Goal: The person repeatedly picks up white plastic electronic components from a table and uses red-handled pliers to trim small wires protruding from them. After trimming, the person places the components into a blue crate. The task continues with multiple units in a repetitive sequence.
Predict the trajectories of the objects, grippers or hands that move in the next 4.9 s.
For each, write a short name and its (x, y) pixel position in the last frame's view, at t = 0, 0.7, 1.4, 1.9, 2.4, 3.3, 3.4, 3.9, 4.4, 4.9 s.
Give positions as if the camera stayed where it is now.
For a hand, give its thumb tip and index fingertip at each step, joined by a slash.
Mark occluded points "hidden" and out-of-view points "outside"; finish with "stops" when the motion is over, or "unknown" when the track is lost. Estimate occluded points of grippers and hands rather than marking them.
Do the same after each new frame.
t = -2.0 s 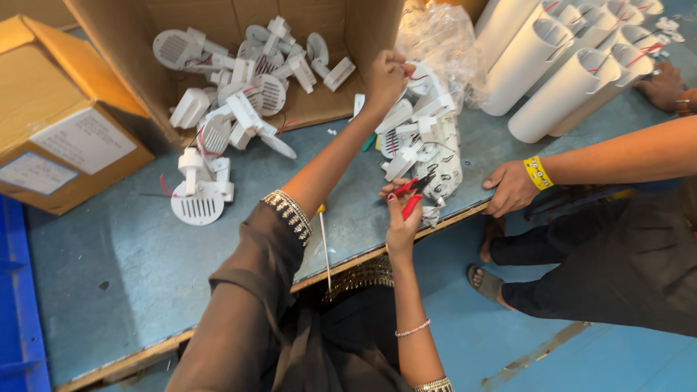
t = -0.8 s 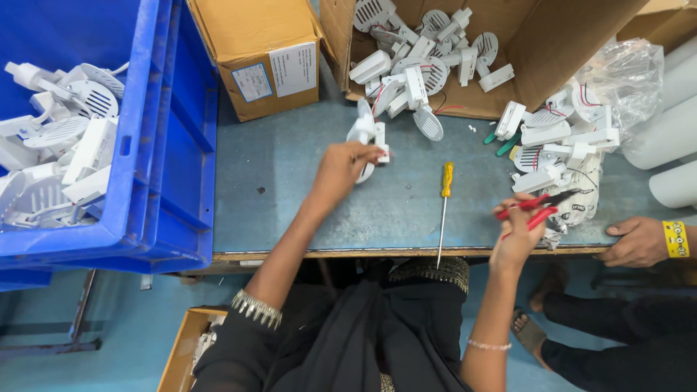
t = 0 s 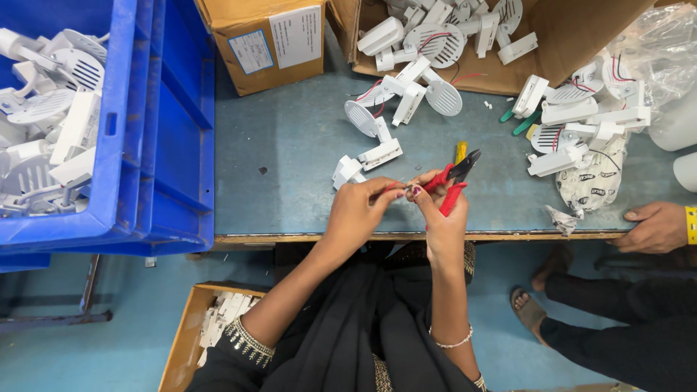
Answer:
red-handled pliers: (452, 181) (455, 184) (424, 227) (419, 233) (419, 234) (418, 236) (421, 233) (430, 228) (416, 234) (416, 232)
left hand: (402, 192)/(400, 184) (399, 193)/(409, 186) (398, 199)/(402, 198) (401, 204)/(404, 201) (401, 209)/(400, 207) (395, 209)/(395, 211) (397, 205)/(397, 207) (396, 195)/(407, 193) (398, 211)/(404, 216) (395, 211)/(405, 213)
right hand: (417, 188)/(421, 180) (417, 190)/(425, 180) (414, 237)/(402, 235) (409, 247)/(400, 245) (409, 246)/(399, 242) (408, 246)/(408, 255) (411, 242)/(410, 255) (419, 241)/(411, 237) (406, 247)/(398, 240) (411, 243)/(399, 248)

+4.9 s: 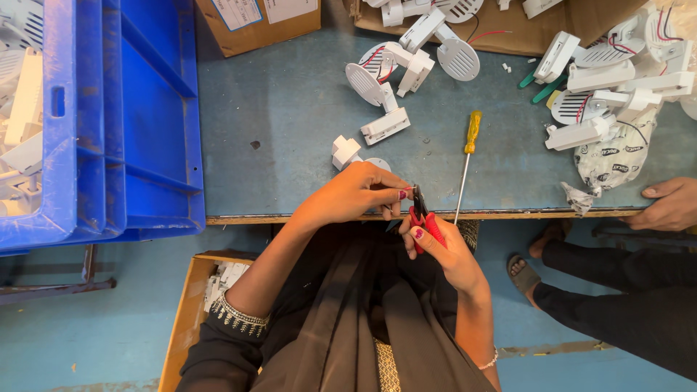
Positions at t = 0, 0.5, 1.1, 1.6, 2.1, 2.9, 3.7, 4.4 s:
red-handled pliers: (423, 217) (426, 218) (428, 217) (434, 212) (434, 215) (571, 149) (583, 155) (581, 151)
white plastic component with vented disc: (348, 155) (349, 155) (350, 154) (356, 154) (354, 152) (377, 165) (571, 85) outside
left hand: (400, 194)/(410, 196) (396, 198)/(413, 193) (405, 196)/(416, 188) (410, 191)/(423, 183) (409, 186)/(418, 187) (412, 180)/(426, 172) unknown
right hand: (416, 230)/(403, 233) (418, 232)/(413, 239) (417, 230)/(417, 241) (427, 224)/(419, 234) (418, 218)/(427, 227) (555, 143)/(554, 136) (569, 150)/(564, 141) (563, 148)/(563, 138)

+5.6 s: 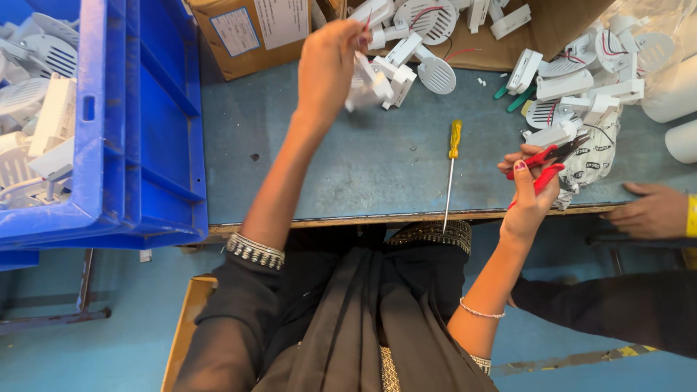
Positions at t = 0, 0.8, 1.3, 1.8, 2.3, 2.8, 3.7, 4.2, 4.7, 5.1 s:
red-handled pliers: (548, 161) (429, 172) (439, 166) (435, 167) (436, 168) (434, 171) (433, 170) (420, 197) (399, 217) (401, 216)
white plastic component with vented disc: (365, 82) (359, 142) (361, 143) (360, 143) (360, 144) (357, 148) (359, 144) stops
left hand: (355, 42)/(365, 34) (383, 182)/(394, 172) (391, 179)/(394, 174) (389, 182)/(396, 176) (391, 181)/(397, 178) (386, 187)/(390, 190) (387, 184)/(390, 188) (382, 183)/(385, 190) stops
right hand: (519, 162)/(525, 147) (405, 179)/(406, 166) (411, 175)/(414, 163) (406, 176)/(409, 164) (405, 175)/(411, 164) (403, 183)/(408, 170) (400, 184)/(405, 172) (406, 210)/(397, 203) (393, 232)/(384, 230) (396, 231)/(386, 231)

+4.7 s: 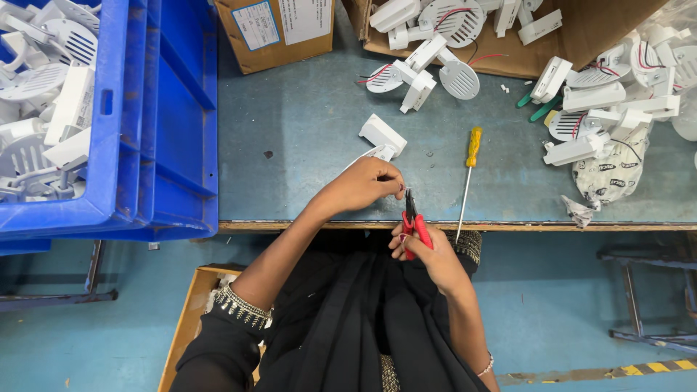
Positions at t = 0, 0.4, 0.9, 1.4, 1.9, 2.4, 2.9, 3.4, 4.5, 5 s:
red-handled pliers: (412, 221) (414, 220) (415, 220) (417, 219) (473, 185) (448, 184) (444, 181) (408, 187) (405, 196) (407, 194)
white plastic component with vented disc: (382, 143) (382, 142) (382, 142) (382, 143) (366, 133) (237, 82) stops
left hand: (398, 187)/(398, 197) (398, 189)/(398, 197) (397, 189)/(396, 199) (397, 190)/(397, 199) (375, 165)/(379, 173) (291, 134)/(260, 94) (351, 176)/(329, 134) (345, 186)/(350, 170) (343, 191)/(351, 181) (345, 189)/(353, 178)
right hand: (405, 237)/(396, 234) (408, 236)/(398, 234) (407, 234)/(400, 234) (408, 230)/(406, 241) (447, 192)/(447, 184) (432, 182)/(439, 169) (426, 183)/(434, 165) (405, 194)/(415, 173) stops

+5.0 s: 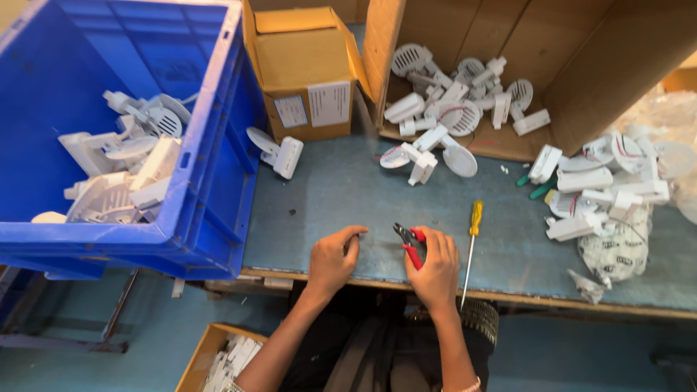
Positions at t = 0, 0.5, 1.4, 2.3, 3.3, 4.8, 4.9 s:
red-handled pliers: (409, 244) (409, 243) (409, 241) (457, 164) (389, 251) (449, 230) (449, 230)
white plastic component with vented disc: (411, 160) (411, 160) (411, 160) (411, 160) (379, 224) (363, 215) (364, 214)
right hand: (407, 249)/(417, 229) (408, 250)/(418, 229) (408, 248)/(418, 227) (436, 169)/(457, 152) (376, 241)/(391, 228) (423, 236)/(430, 226) (422, 237)/(430, 227)

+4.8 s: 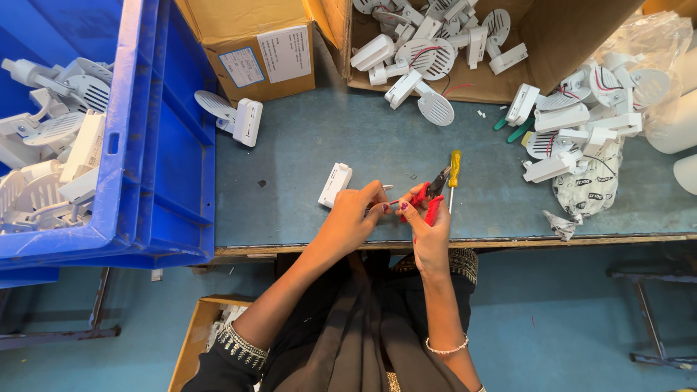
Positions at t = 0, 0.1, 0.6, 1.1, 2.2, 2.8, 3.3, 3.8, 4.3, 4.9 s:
red-handled pliers: (431, 195) (431, 195) (421, 194) (423, 193) (400, 240) (401, 238) (402, 238) (403, 237) (408, 237) (423, 201)
white plastic component with vented disc: (339, 186) (338, 185) (337, 183) (337, 182) (337, 182) (339, 180) (339, 181) (338, 181) (337, 181) (273, 124)
left hand: (385, 206)/(382, 202) (383, 208)/(380, 206) (388, 208)/(391, 209) (389, 208)/(390, 212) (385, 208)/(386, 212) (385, 210)/(386, 215) (383, 211)/(387, 216) (384, 211)/(388, 215) (381, 206)/(386, 209) (251, 89)/(249, 78)
right hand: (404, 203)/(411, 191) (403, 204)/(411, 192) (400, 206)/(403, 192) (403, 205)/(403, 188) (392, 249)/(384, 243) (390, 252)/(386, 242) (388, 250)/(388, 246) (390, 245)/(390, 248) (394, 239)/(395, 245) (405, 203)/(408, 191)

